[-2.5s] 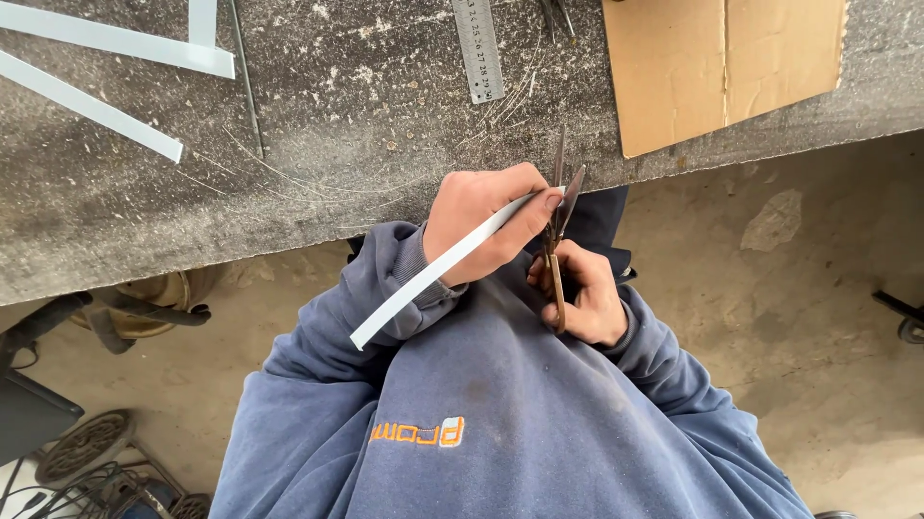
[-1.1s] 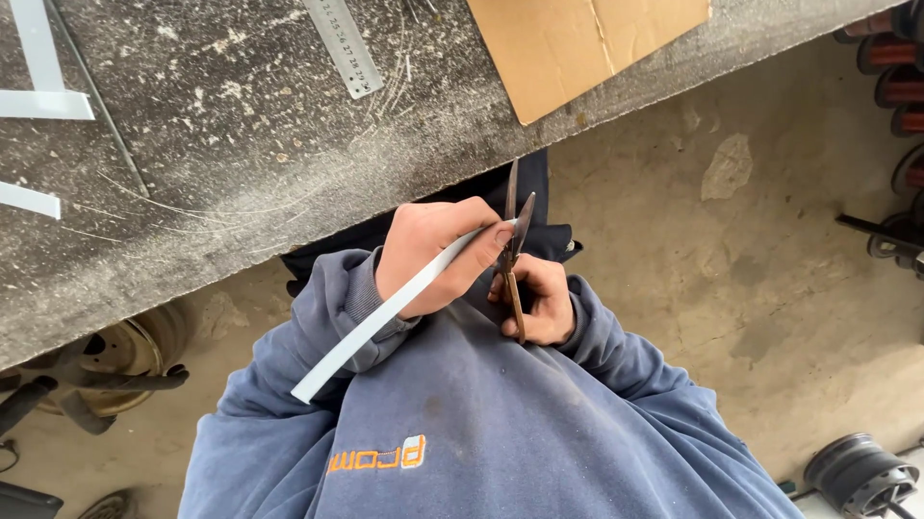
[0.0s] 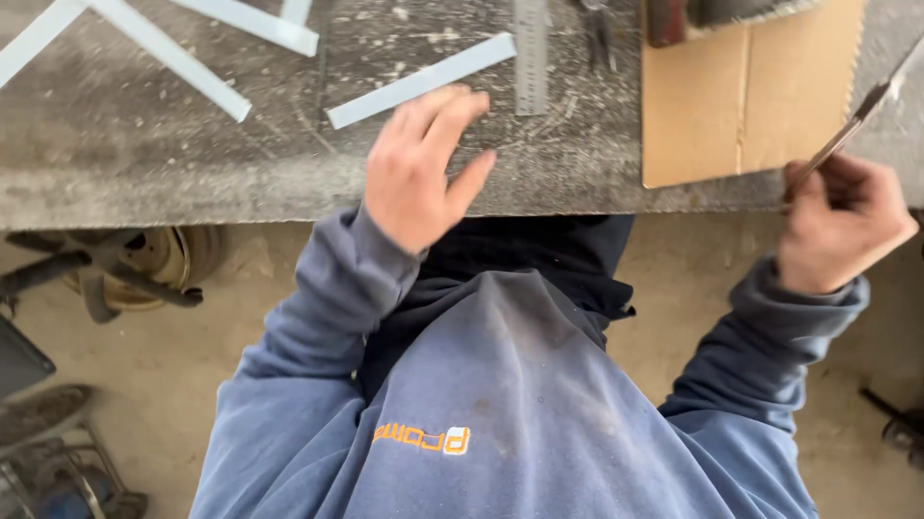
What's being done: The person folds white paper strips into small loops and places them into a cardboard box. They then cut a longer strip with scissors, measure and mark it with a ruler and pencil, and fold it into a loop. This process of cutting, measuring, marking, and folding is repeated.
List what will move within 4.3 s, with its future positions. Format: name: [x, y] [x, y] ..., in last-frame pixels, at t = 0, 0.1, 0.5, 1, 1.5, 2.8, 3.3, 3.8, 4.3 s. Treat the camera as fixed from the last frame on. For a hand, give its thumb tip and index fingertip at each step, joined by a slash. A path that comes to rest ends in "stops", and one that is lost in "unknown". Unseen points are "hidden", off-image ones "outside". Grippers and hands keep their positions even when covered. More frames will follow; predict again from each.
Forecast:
white paper strip: [420, 82] [420, 82] [429, 99] [441, 202] [457, 95] [434, 121] stops
brown-handled scissors: [863, 112] [849, 80] [823, 94] [767, 162] stops
steel ruler: [531, 43] [531, 43] [531, 43] [610, 14] [552, 76] [528, 9] [528, 9] [513, 61] [503, 47]
thin dark pencil-like rod: [322, 50] [322, 50] [322, 50] [322, 50] [322, 50] [322, 50] [322, 50] [495, 97] [637, 136]
left hand: [491, 157]/[484, 107] [478, 117]/[463, 57] [464, 112]/[469, 89] [460, 215]/[481, 192] [526, 152]/[527, 94] [511, 156]/[521, 109] [513, 164]/[507, 95] [512, 162]/[521, 104] [516, 152]/[511, 103]
right hand: [807, 165]/[813, 169] [805, 145]/[819, 151] [769, 155]/[798, 138] [532, 175]/[576, 84] [562, 217]/[553, 203] [387, 94]/[348, 66] unknown

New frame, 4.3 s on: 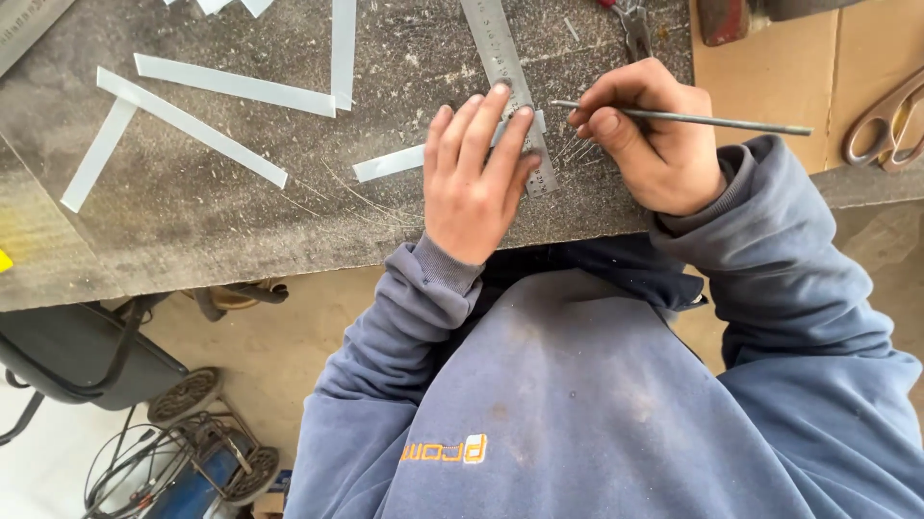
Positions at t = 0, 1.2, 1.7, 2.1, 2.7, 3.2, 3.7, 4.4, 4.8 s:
steel ruler: [498, 58] [514, 80] [527, 167] stops
thin dark pencil-like rod: [681, 118] [697, 81] [671, 105] [674, 109] [670, 113] [669, 117] [669, 124] [670, 134] [670, 132]
left hand: [538, 160]/[523, 110] [536, 183]/[532, 128] [536, 181]/[535, 122] [535, 180]/[536, 123] [535, 179]/[534, 127] [532, 179]/[534, 127] [532, 184]/[535, 128] stops
right hand: [595, 118]/[599, 106] [591, 103]/[608, 92] [568, 109]/[597, 108] [574, 110]/[600, 104] [572, 112]/[592, 111] [571, 111]/[589, 110] [579, 115]/[589, 113] [584, 124]/[592, 117] [581, 130]/[586, 126]

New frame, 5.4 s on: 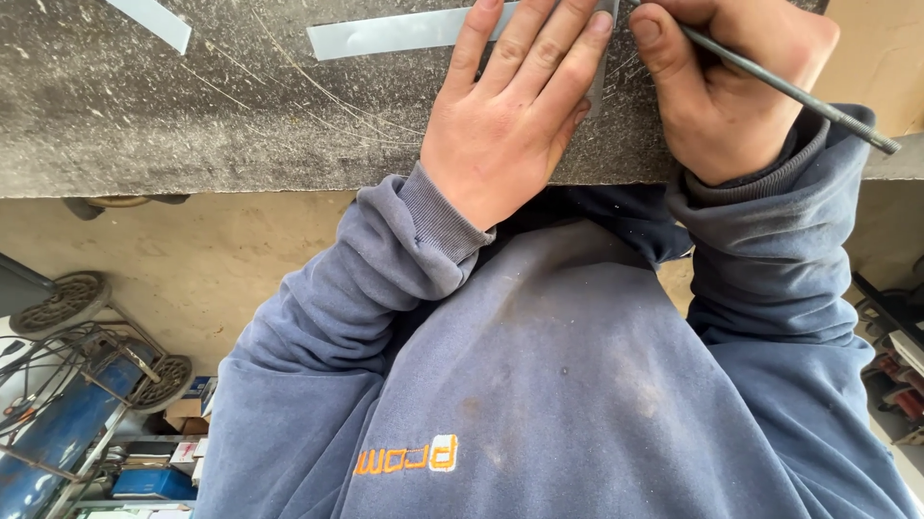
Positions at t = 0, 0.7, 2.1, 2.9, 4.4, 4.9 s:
thin dark pencil-like rod: [765, 75] [757, 85] [823, 54] [824, 58] hidden hidden
left hand: [580, 94]/[605, 12] [581, 87]/[602, 7] [589, 96]/[614, 14] [591, 98]/[618, 15] [590, 111]/[614, 34] [589, 109]/[615, 28]
right hand: [658, 23]/[655, 15] [655, 30]/[654, 29] [685, 33]/[670, 46] [670, 42]/[678, 54] unknown

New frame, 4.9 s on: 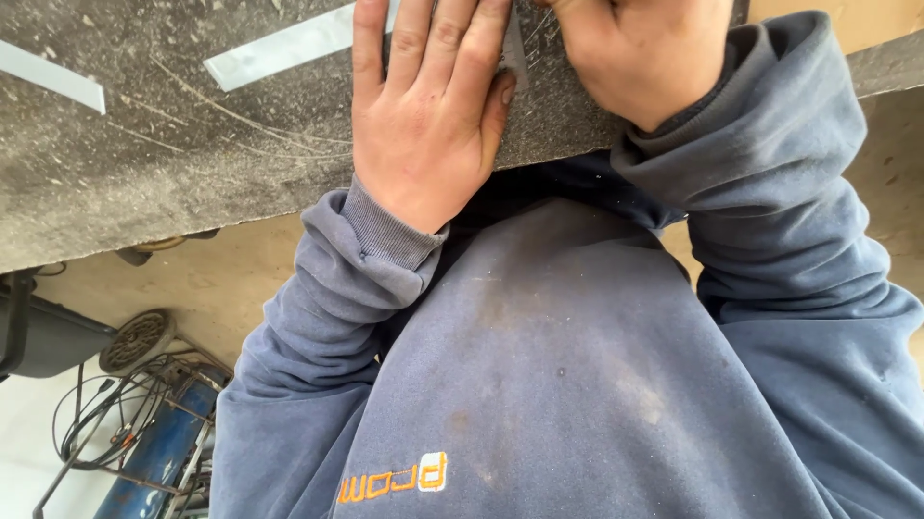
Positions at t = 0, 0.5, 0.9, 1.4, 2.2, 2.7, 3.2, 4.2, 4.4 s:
white paper strip: [344, 27] [344, 27] [323, 49] [294, 142] [385, 174] [439, 139] [455, 106] [677, 39] [710, 49]
steel ruler: [515, 46] [515, 46] [443, 29] [327, 36] [285, 5] stops
thin dark pencil-like rod: hidden hidden [531, 93] [427, 64] hidden hidden hidden hidden hidden
left hand: [508, 74]/outside [512, 64]/outside [465, 98]/outside [364, 155]/[347, 120] [440, 174]/[405, 131] [510, 171]/[491, 130] [505, 165]/[490, 144] [497, 143]/[478, 128] [500, 152]/[486, 137]

